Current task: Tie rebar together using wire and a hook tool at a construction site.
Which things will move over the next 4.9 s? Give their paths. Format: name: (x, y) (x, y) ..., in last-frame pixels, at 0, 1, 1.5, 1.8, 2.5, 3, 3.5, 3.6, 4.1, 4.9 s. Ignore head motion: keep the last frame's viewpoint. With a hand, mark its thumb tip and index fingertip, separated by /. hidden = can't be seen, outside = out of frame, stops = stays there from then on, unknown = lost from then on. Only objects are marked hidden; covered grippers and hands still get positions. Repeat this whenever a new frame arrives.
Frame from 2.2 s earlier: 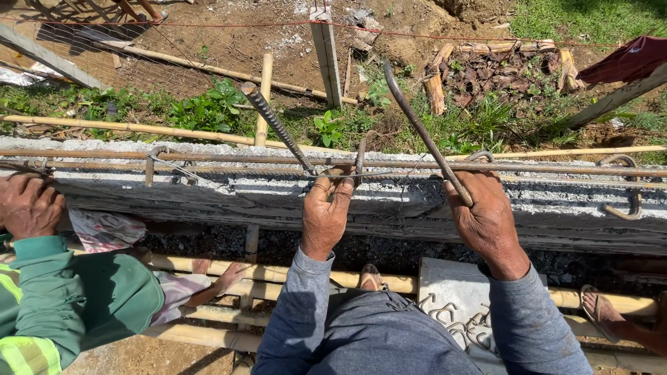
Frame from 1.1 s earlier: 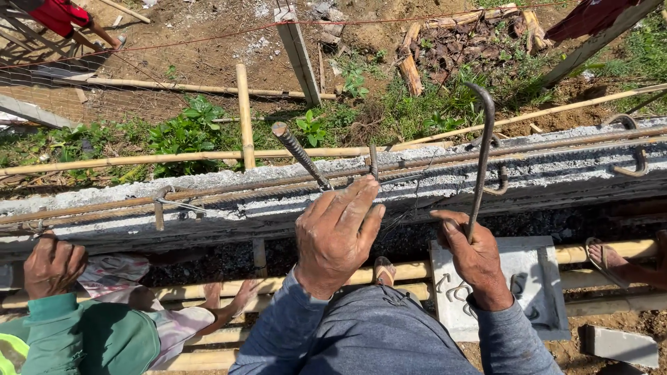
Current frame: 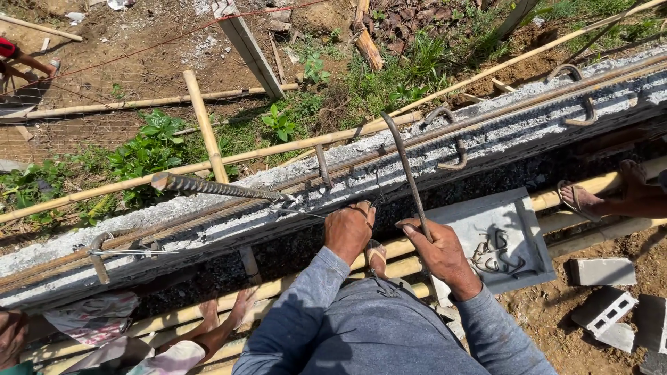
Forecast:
long steel hook tool: (412, 182) (430, 180) (450, 152) (427, 153) (447, 180) (427, 207) (423, 186) (424, 195) (394, 186) (385, 178)
thin tie wire: (373, 206) (371, 218) (378, 181) (362, 218) (391, 217) (396, 259) (385, 238) (377, 234) (369, 241) (389, 262)
left hand: (373, 210)/(365, 213) (359, 229)/(353, 229) (335, 166)/(357, 163) (354, 149)/(372, 153) (377, 209)/(387, 186) (372, 248)/(377, 241) (377, 223)/(375, 210) (370, 206)/(363, 194) (337, 219)/(339, 209) (370, 251)/(383, 199)
right hand: (407, 230)/(401, 226) (405, 227)/(399, 212) (397, 227)/(390, 211) (386, 226)/(378, 218) (405, 244)/(395, 241) (435, 275)/(433, 278) (382, 248)/(379, 239) (391, 254)/(395, 254) (382, 252)/(386, 262) (387, 250)/(382, 259)

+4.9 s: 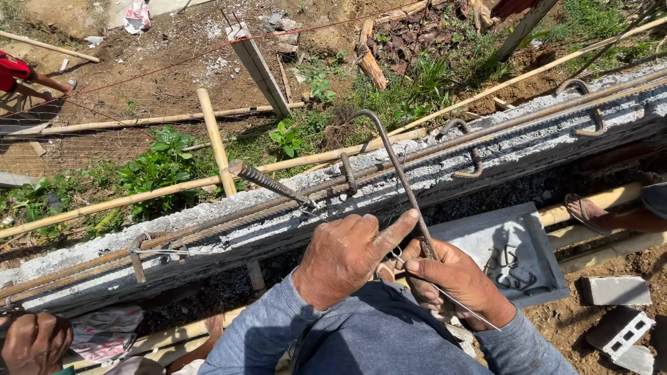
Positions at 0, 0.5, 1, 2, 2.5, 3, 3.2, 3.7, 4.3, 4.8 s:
long steel hook tool: (407, 190) (513, 146) (479, 118) (471, 121) (439, 107) (437, 98) (382, 82) (312, 87) (313, 72) (295, 78)
thin tie wire: (417, 273) (406, 249) (383, 253) (378, 253) (369, 253) (369, 236) (364, 209) (344, 187) (355, 177) (343, 188)
left hand: (399, 262)/(414, 210) (384, 243)/(382, 228) (372, 263)/(372, 255) (367, 258)/(367, 256) (355, 262)/(355, 257) (362, 237)/(362, 231) (362, 213)/(357, 205) (358, 193)/(356, 203) (357, 194)/(362, 200) (346, 195)/(357, 208)
right hand: (412, 261)/(406, 270) (438, 238)/(428, 235) (446, 186)/(433, 192) (440, 192)/(430, 199) (425, 182)/(417, 180) (420, 174)/(414, 163) (403, 148)/(402, 139) (348, 134)/(356, 137) (348, 123)/(360, 121) (342, 128)/(342, 112)

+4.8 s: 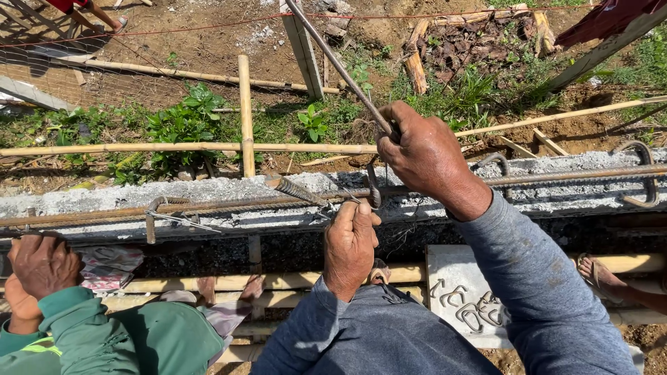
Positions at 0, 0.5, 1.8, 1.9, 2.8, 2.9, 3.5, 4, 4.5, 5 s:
long steel hook tool: (344, 75) (334, 82) (362, 78) (361, 77) (349, 77) (323, 91) (358, 94) (348, 96) (344, 101) (326, 102)
thin tie wire: (365, 198) (356, 206) (369, 205) (368, 204) (378, 184) (374, 194) (380, 187) (376, 195) (377, 192) hidden
left hand: (366, 206)/(374, 220) (360, 209)/(374, 214) (391, 210)/(364, 184) (387, 208)/(362, 182) (378, 199)/(377, 201) (378, 196)/(378, 189) (384, 196)/(381, 176) (391, 230)/(349, 187) (362, 190)/(351, 153) (363, 181)/(340, 159)
right hand: (379, 137)/(383, 120) (370, 141)/(372, 124) (389, 135)/(378, 99) (387, 135)/(379, 102) (384, 146)/(370, 98) (377, 165)/(363, 116) (397, 185)/(396, 140) (393, 187)/(392, 138) (387, 188)/(383, 135) (370, 181)/(364, 128)

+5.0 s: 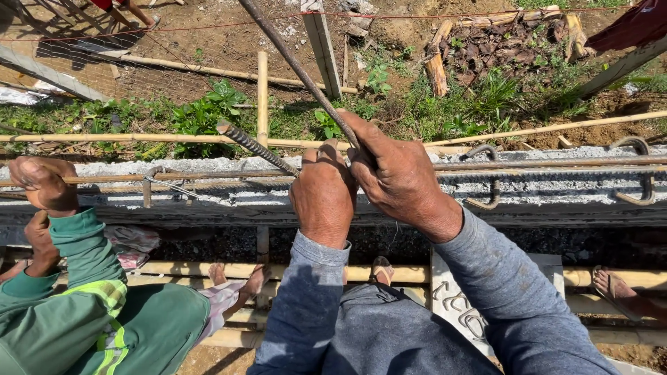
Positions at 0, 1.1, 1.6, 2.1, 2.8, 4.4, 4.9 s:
long steel hook tool: (311, 83) (282, 98) (421, 77) (446, 127) (460, 123) (303, 103) (289, 97)
left hand: (352, 166)/(331, 144) (360, 164)/(349, 156) (348, 156)/(346, 153) (341, 156)/(342, 157) (338, 157)/(339, 163) (321, 150)/(323, 148) (316, 147)/(323, 141)
right hand: (354, 164)/(345, 110) (346, 171)/(338, 140) (426, 160)/(431, 111) (511, 154)/(490, 119) (531, 139)/(509, 109) (337, 105)/(331, 65) unknown

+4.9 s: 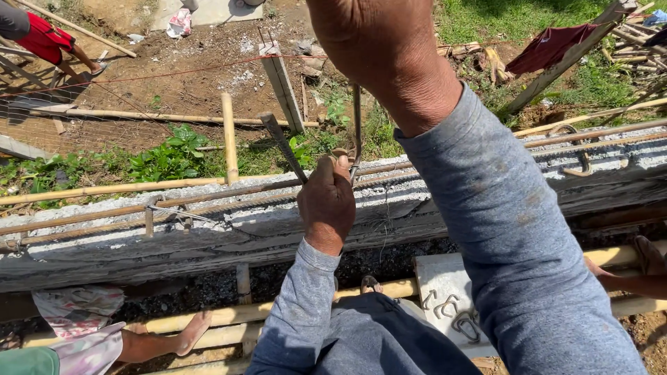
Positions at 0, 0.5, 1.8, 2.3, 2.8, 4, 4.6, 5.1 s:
long steel hook tool: (384, 93) (363, 93) hidden hidden hidden (350, 247) (320, 249) (346, 242)
thin tie wire: (347, 165) (345, 169) (349, 167) (364, 158) (373, 153) (359, 168) (368, 158) (368, 158)
left hand: (341, 161)/(343, 156) (334, 183)/(330, 155) (301, 162)/(307, 166) (358, 159)/(371, 140) (368, 156)/(387, 145) (376, 168)/(383, 161) (328, 154)/(343, 152) (329, 154)/(341, 151)

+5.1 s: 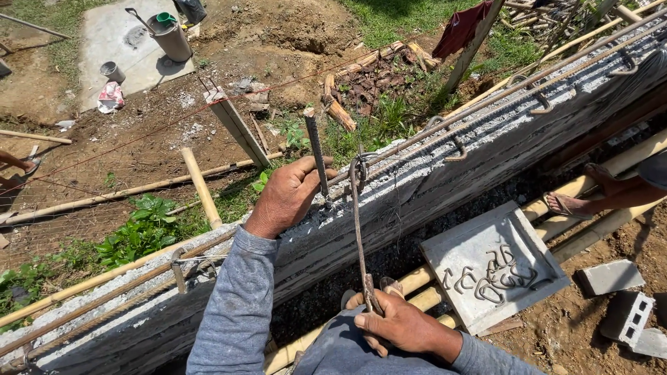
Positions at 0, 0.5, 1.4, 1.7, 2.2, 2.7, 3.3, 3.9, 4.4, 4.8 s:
long steel hook tool: (361, 250) (380, 246) (435, 218) (428, 228) (421, 245) (420, 230) (367, 150) (402, 81) (462, 78) (458, 88)
left hand: (323, 171)/(331, 165) (323, 172)/(329, 165) (324, 175)/(331, 177) (326, 177)/(333, 179) (327, 174)/(333, 172) (326, 169)/(330, 164) (319, 167)/(322, 157) (306, 194)/(299, 181) (371, 218)/(352, 191) (289, 215)/(283, 198)
right hand: (358, 318)/(351, 312) (412, 319)/(400, 300) (469, 261)/(443, 271) (467, 266)/(442, 277) (454, 344)/(435, 302) (431, 323)/(418, 270) (352, 120)/(339, 113) outside outside outside

